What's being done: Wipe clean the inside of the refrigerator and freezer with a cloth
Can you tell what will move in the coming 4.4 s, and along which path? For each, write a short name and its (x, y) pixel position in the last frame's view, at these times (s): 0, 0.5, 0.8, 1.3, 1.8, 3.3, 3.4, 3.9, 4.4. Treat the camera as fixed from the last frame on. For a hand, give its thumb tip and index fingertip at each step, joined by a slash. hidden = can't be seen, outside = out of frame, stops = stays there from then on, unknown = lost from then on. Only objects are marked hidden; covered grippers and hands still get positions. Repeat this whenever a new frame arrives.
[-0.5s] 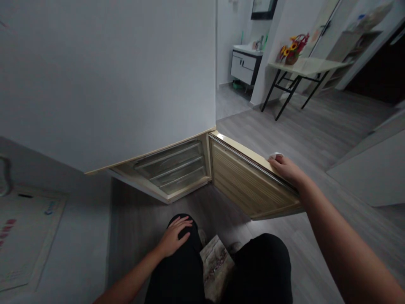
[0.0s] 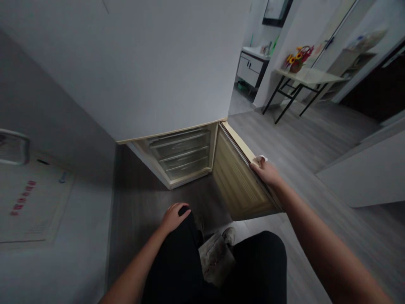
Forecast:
white cleaning cloth: (260, 160) (227, 170) (206, 196) (228, 209) hidden (228, 208) stops
freezer door with cream trim: (242, 173) (214, 173) (193, 171) (182, 163) hidden (184, 162) stops
right hand: (250, 164)/(255, 164) (215, 169)/(220, 172) (208, 185)/(210, 193) (232, 191)/(231, 199) unknown

